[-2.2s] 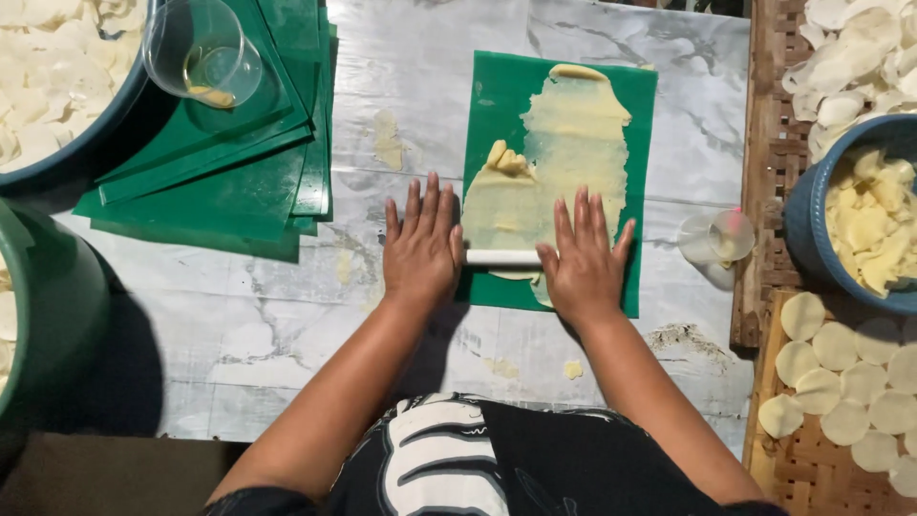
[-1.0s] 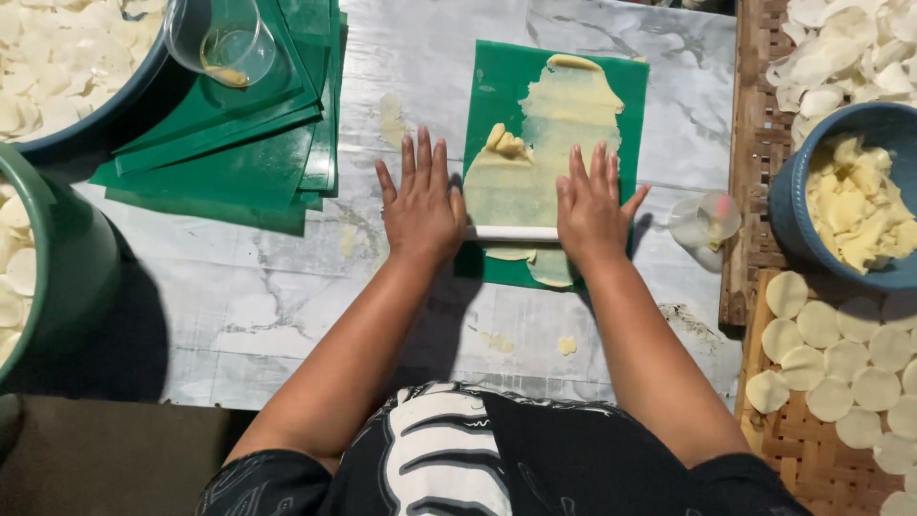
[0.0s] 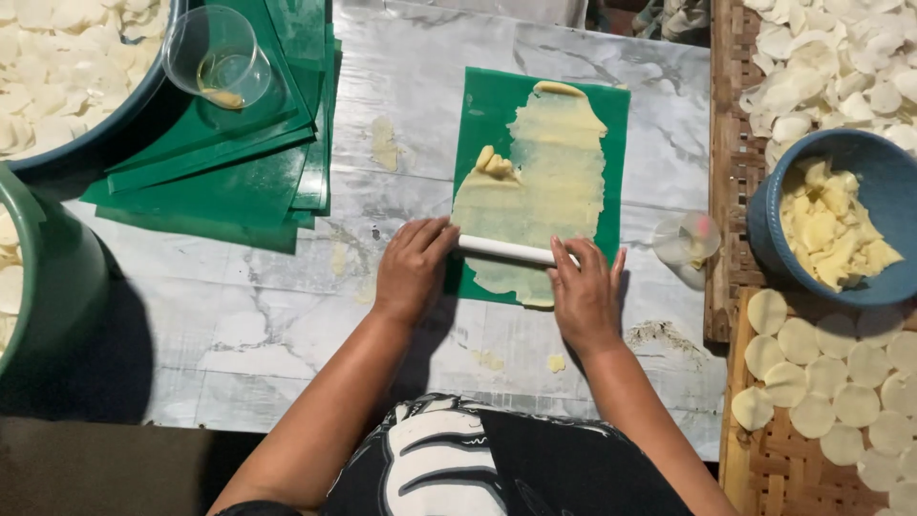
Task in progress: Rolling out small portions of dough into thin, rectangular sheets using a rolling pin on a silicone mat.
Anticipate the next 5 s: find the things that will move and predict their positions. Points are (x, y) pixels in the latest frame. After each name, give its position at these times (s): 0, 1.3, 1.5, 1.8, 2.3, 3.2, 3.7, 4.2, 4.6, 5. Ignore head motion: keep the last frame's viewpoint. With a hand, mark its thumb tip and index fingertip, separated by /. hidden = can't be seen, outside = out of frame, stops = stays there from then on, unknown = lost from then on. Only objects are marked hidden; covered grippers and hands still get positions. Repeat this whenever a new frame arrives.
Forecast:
white rolling pin: (512, 252) (507, 169) (503, 153) (502, 141) (498, 150) (509, 175) (499, 164) (500, 158) (503, 183) (502, 154)
left hand: (457, 251)/(458, 225) (464, 129)/(453, 89) (461, 113)/(448, 76) (463, 105)/(445, 69) (460, 111)/(446, 73) (461, 163)/(450, 128) (463, 137)/(448, 102) (464, 122)/(449, 91) (463, 179)/(451, 144) (461, 106)/(447, 66)
right hand: (544, 275)/(556, 239) (535, 191)/(536, 159) (521, 159)/(542, 118) (535, 152)/(539, 135) (514, 152)/(538, 116) (527, 181)/(547, 156) (531, 152)/(557, 120) (530, 131)/(551, 104) (524, 200)/(553, 161) (532, 115)/(550, 78)

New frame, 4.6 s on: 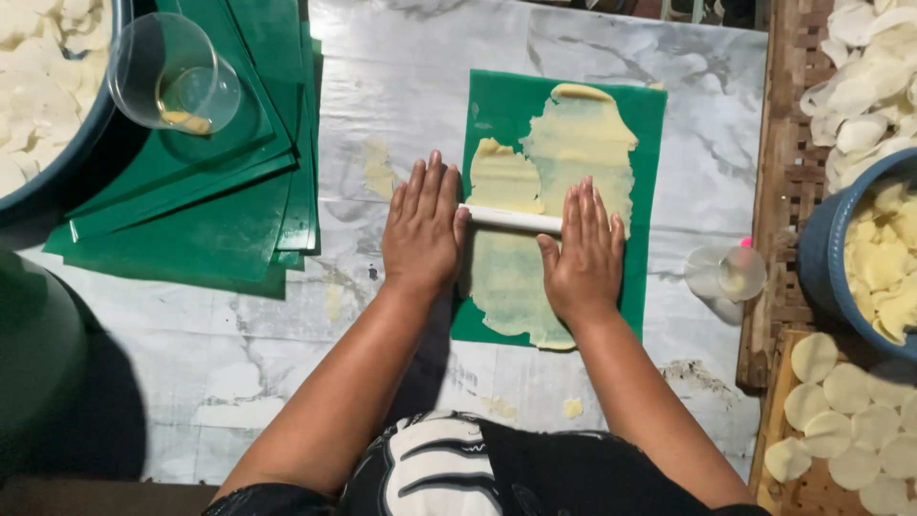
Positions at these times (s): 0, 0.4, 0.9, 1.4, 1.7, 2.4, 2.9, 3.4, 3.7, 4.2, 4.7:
white rolling pin: (513, 219) (511, 182) (509, 225) (508, 243) (505, 254) (503, 289) (507, 292) (505, 287) (508, 262) (509, 324) (510, 246)
left hand: (468, 216)/(453, 174) (463, 129)/(446, 81) (460, 207)/(444, 162) (460, 196)/(443, 149) (458, 239)/(443, 193) (451, 258)/(440, 211) (454, 273)/(436, 231) (446, 248)/(426, 208) (451, 203)/(423, 161) (449, 315)/(432, 271) (452, 164)/(426, 128)
right hand: (537, 240)/(571, 194) (546, 138)/(568, 92) (554, 212)/(577, 176) (546, 196)/(567, 153) (547, 241)/(563, 198) (553, 271)/(563, 231) (543, 283)/(559, 239) (547, 263)/(559, 221) (542, 209)/(565, 168) (540, 331)/(562, 284) (550, 184)/(576, 146)

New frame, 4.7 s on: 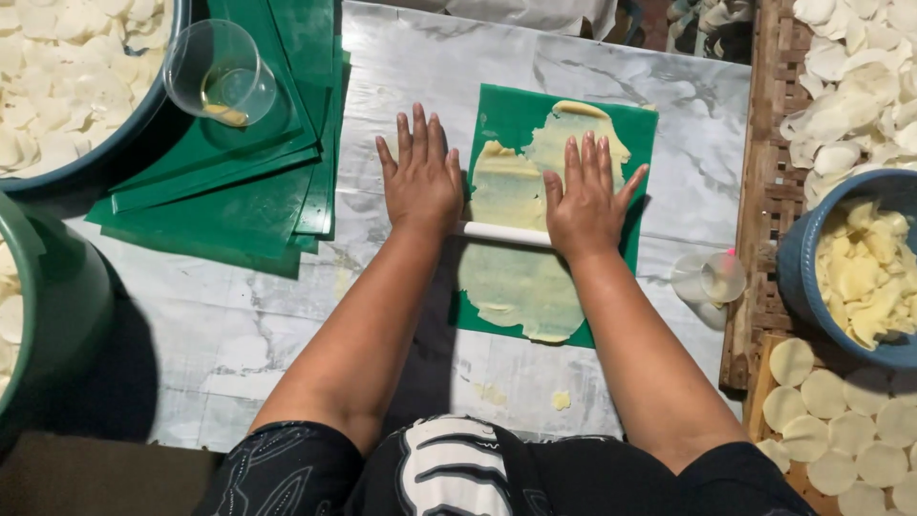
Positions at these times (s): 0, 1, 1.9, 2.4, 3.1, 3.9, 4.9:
white rolling pin: (506, 234) (505, 193) (505, 168) (505, 181) (510, 203) (514, 220) (507, 269)
left hand: (455, 153)/(433, 121) (458, 138)/(442, 95) (459, 90)/(441, 49) (453, 134)/(437, 92) (469, 184)/(452, 144) (457, 219)/(447, 180) (466, 249)/(449, 204)
right hand: (545, 176)/(570, 144) (539, 158)/(564, 115) (538, 114)/(563, 78) (539, 148)/(565, 109) (533, 208)/(564, 162) (546, 233)/(568, 194) (543, 266)/(567, 232)

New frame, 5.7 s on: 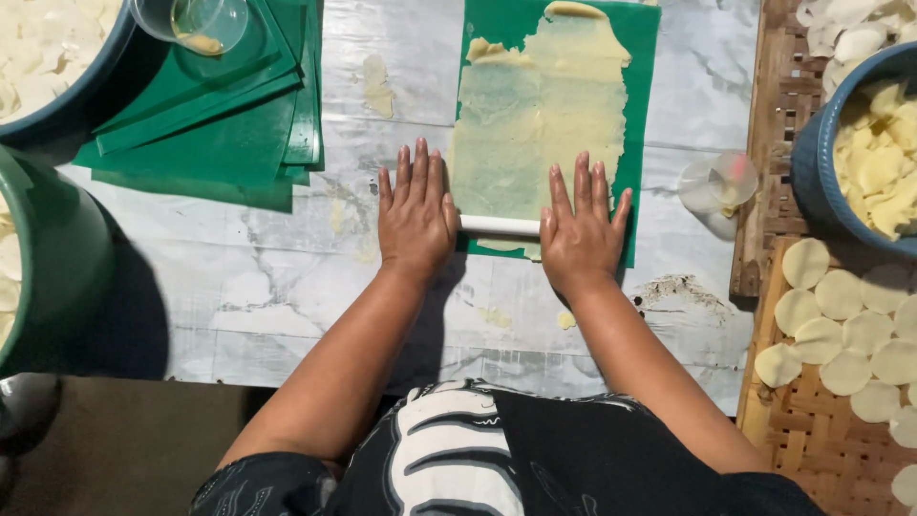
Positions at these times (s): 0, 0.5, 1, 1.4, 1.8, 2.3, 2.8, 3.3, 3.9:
white rolling pin: (500, 225) (502, 276) (538, 221) (534, 254) (516, 145) (511, 73) (509, 56) (509, 92) (508, 47)
left hand: (450, 199)/(436, 154) (435, 287)/(445, 252) (497, 194)/(491, 159) (481, 258)/(494, 238) (455, 145)/(467, 126) (473, 20)/outside outside (461, 71)/(449, 30) outside
right hand: (545, 213)/(553, 169) (554, 293)/(551, 261) (581, 216)/(592, 178) (580, 267)/(577, 242) (561, 163)/(555, 144) (535, 32)/outside outside (530, 103)/(553, 50) outside

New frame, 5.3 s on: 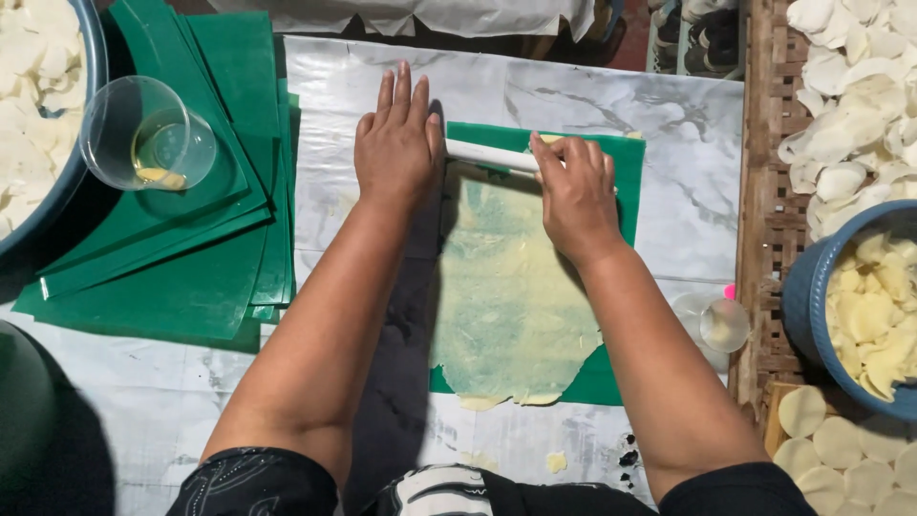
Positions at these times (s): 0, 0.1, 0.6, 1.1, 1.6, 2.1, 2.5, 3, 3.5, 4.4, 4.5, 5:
white rolling pin: (494, 158) (489, 166) (484, 176) (481, 160) (478, 173) (481, 191) (473, 214) (471, 245) (469, 247) (471, 237) (475, 262) (498, 313)
left hand: (433, 117)/(422, 74) (430, 129)/(418, 84) (427, 150)/(413, 106) (429, 121)/(410, 77) (431, 159)/(416, 120) (421, 155)/(404, 120) (415, 172)/(398, 128) (413, 229)/(394, 187) (416, 239)/(400, 196) (426, 206)/(410, 165) (425, 257)/(412, 214) (446, 321)/(445, 300)
right hand: (549, 173)/(531, 138) (543, 183)/(528, 146) (506, 198)/(530, 144) (507, 155)/(539, 102) (497, 184)/(532, 134) (527, 174)/(541, 138) (512, 183)/(538, 140) (499, 251)/(536, 201) (502, 261)/(526, 214) (501, 231)/(517, 184) (503, 280)/(517, 230) (551, 323)/(545, 296)

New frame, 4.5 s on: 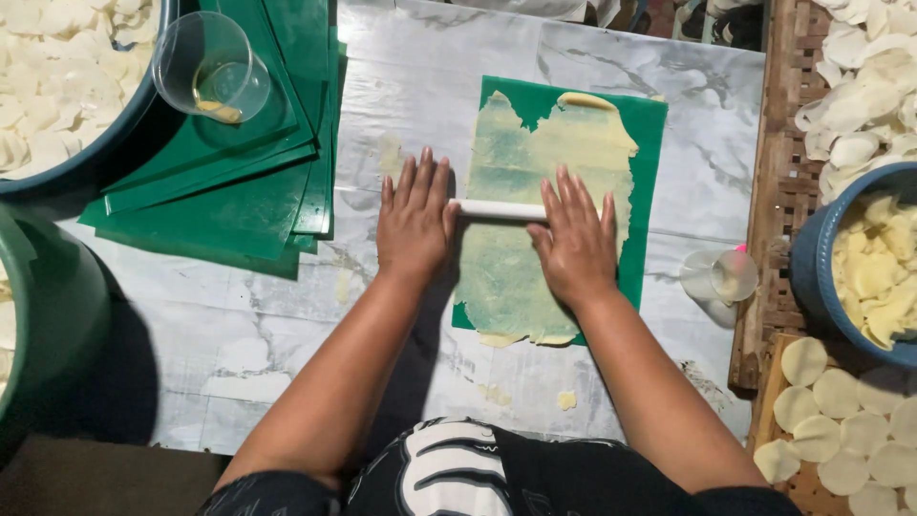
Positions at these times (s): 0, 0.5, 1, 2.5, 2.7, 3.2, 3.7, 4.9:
white rolling pin: (502, 211) (520, 261) (518, 278) (544, 217) (544, 192) (542, 177) (538, 135) (538, 117)
left hand: (456, 204)/(446, 163) (472, 264)/(472, 244) (478, 238)/(465, 193) (513, 180)/(495, 139) (507, 127)/(491, 81) (497, 137)/(480, 98) (491, 58)/(472, 18) (486, 32)/outside
right hand: (527, 228)/(543, 183) (569, 276)/(565, 249) (553, 254)/(566, 215) (575, 193)/(608, 151) (580, 141)/(607, 97) (579, 165)/(619, 125) (581, 81)/(607, 42) (578, 44)/(615, 5)

